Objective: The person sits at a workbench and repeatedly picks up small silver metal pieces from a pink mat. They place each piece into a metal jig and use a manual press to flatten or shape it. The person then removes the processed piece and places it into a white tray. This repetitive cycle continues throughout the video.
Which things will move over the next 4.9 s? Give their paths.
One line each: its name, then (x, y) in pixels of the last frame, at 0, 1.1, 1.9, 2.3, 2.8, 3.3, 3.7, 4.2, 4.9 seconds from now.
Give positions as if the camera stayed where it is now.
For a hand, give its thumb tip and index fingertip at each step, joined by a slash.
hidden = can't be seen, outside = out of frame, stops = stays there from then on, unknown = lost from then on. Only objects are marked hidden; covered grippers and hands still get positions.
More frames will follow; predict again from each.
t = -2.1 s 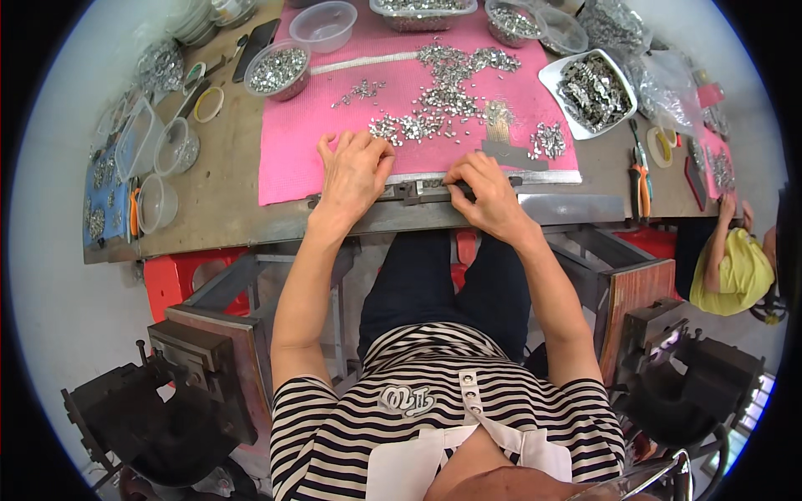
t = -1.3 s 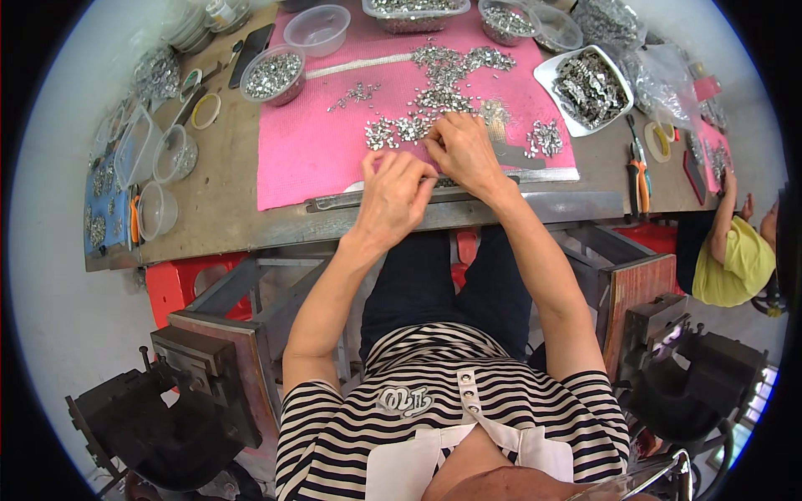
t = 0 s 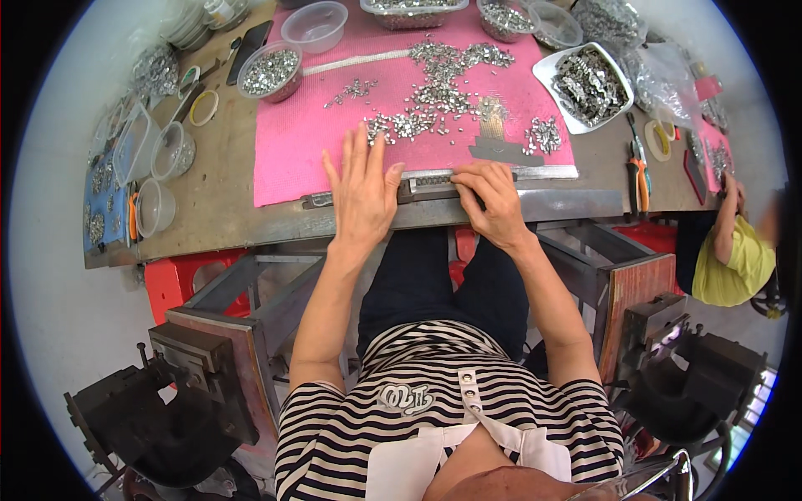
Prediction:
left hand: (398, 165)/(381, 138) (381, 153)/(381, 149) (375, 158)/(371, 155) (371, 155)/(369, 153) (369, 156)/(367, 154) (368, 152)/(365, 149) (426, 173)/(427, 169) (451, 185)/(453, 177) (434, 130)/(433, 124)
right hand: (461, 186)/(459, 179) (434, 143)/(430, 138) (453, 158)/(451, 153) (461, 183)/(461, 178) (432, 147)/(427, 141) (430, 144)/(426, 141) (431, 143)/(434, 138) (467, 183)/(473, 177) (470, 181)/(472, 173)

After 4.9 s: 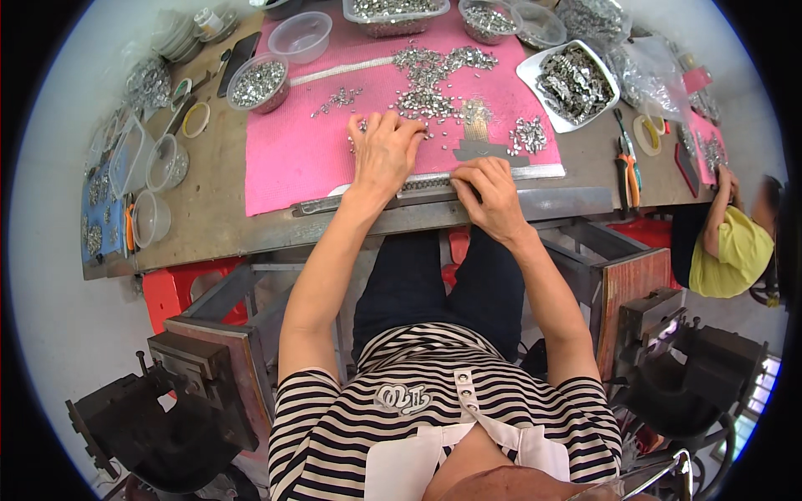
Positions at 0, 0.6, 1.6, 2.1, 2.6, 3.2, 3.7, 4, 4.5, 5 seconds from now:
left hand: (419, 134)/(418, 128) (419, 141)/(417, 133) (415, 146)/(413, 140) (438, 185)/(435, 177) (409, 181)/(407, 155) (431, 180)/(421, 147) (416, 157)/(412, 148) (417, 151)/(413, 147) (415, 144)/(411, 142) (411, 143)/(411, 138)
right hand: (456, 184)/(458, 176) (450, 167)/(452, 160) (436, 136)/(438, 132) (455, 181)/(458, 176) (457, 158)/(452, 146) (445, 169)/(433, 150) (450, 157)/(451, 152) (441, 156)/(448, 152) (460, 183)/(462, 178) (438, 161)/(442, 158)

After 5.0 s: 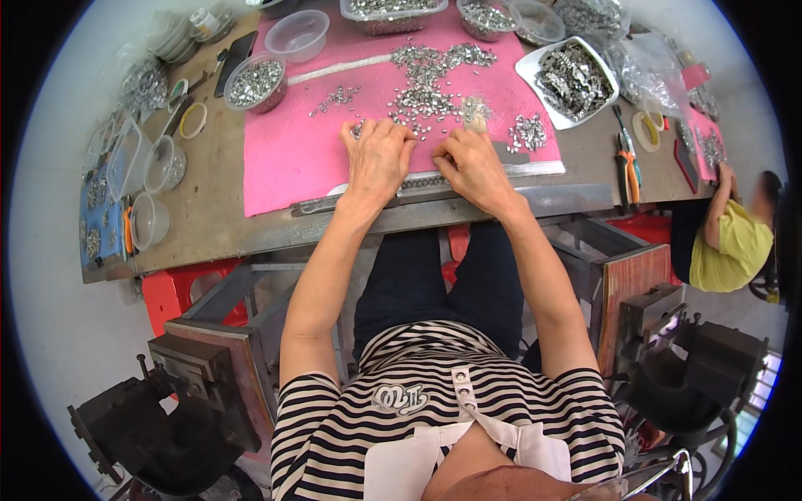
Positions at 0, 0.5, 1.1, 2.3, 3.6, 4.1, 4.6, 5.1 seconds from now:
left hand: (410, 142)/(409, 136) (429, 181)/(428, 177) (443, 180)/(435, 167) (454, 181)/(449, 168) (408, 145)/(403, 140) (412, 157)/(409, 152) (419, 186)/(416, 179) (412, 134)/(406, 129)
right hand: (436, 159)/(441, 156) (466, 181)/(469, 175) (437, 152)/(439, 146) (470, 177)/(470, 169) (454, 150)/(454, 141) (445, 141)/(448, 139) (434, 182)/(433, 175) (431, 130)/(430, 125)

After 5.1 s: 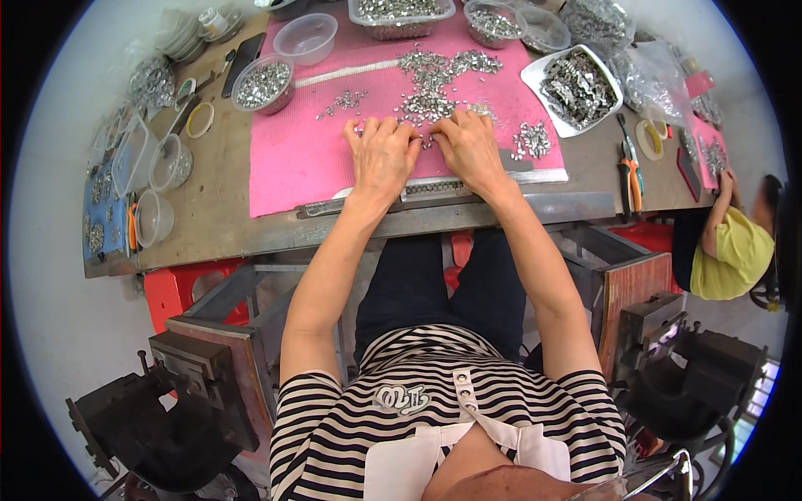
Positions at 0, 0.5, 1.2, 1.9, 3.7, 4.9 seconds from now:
long metal jig: (410, 194) (410, 194) (410, 194) (410, 194) (414, 194) (460, 190)
left hand: (417, 139)/(412, 133) (413, 190)/(409, 183) (417, 143)/(416, 136) (420, 142)/(418, 138) (406, 186)/(404, 182) (448, 197)/(451, 171)
right hand: (437, 136)/(436, 130) (429, 190)/(433, 184) (427, 146)/(431, 140) (423, 178)/(424, 175) (453, 184)/(464, 169) (503, 189)/(506, 176)

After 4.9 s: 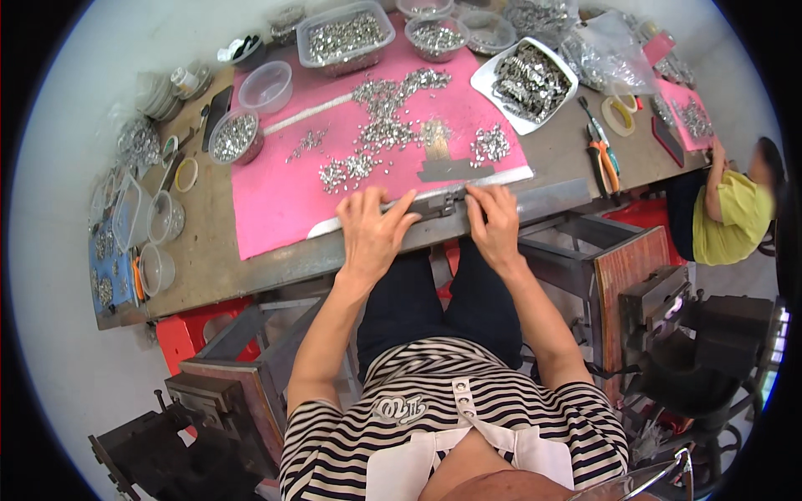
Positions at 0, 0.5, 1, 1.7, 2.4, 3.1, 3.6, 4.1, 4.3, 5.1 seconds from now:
left hand: (417, 216)/(415, 190) (412, 222)/(405, 203) (370, 112)/(366, 96) (375, 113)/(374, 113) (381, 181)/(381, 176) (398, 185)/(396, 183) (382, 192)/(378, 188) (420, 207)/(419, 202) (421, 207)/(420, 201) (412, 221)/(409, 189)
right hand: (469, 198)/(470, 185) (462, 194)/(460, 188) (425, 106)/(425, 100) (433, 136)/(432, 132) (439, 203)/(441, 199) (445, 195)/(436, 189) (399, 180)/(403, 174) (416, 171)/(419, 166) (415, 173)/(416, 170) (432, 205)/(433, 199)

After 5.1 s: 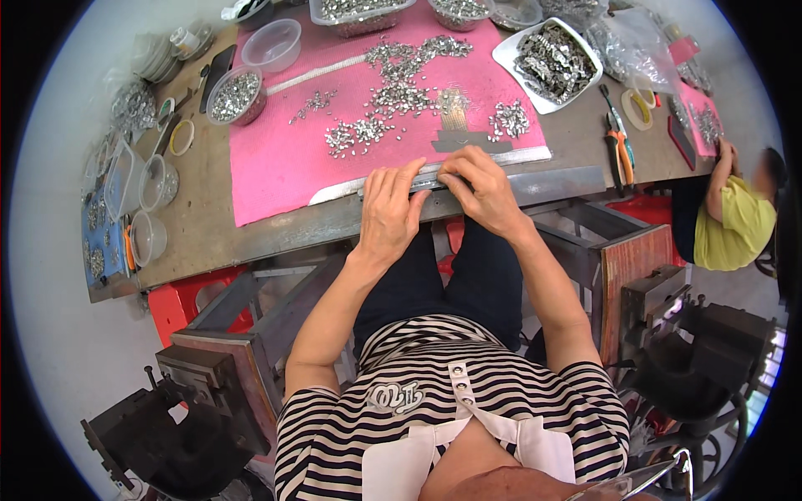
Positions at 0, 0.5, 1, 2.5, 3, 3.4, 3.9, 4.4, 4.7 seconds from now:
left hand: (423, 192)/(422, 158) (422, 194)/(421, 167) (372, 72)/(370, 69) (414, 137)/(413, 133) (418, 134)/(416, 130) (410, 149)/(409, 146) (422, 179)/(422, 175) stops
right hand: (445, 177)/(447, 171) (442, 183)/(443, 177) (447, 184)/(447, 173) (471, 123)/(472, 119) (449, 175)/(452, 172) (445, 180)/(447, 174) (449, 183)/(447, 173) (465, 174)/(459, 165) (464, 175)/(461, 166)

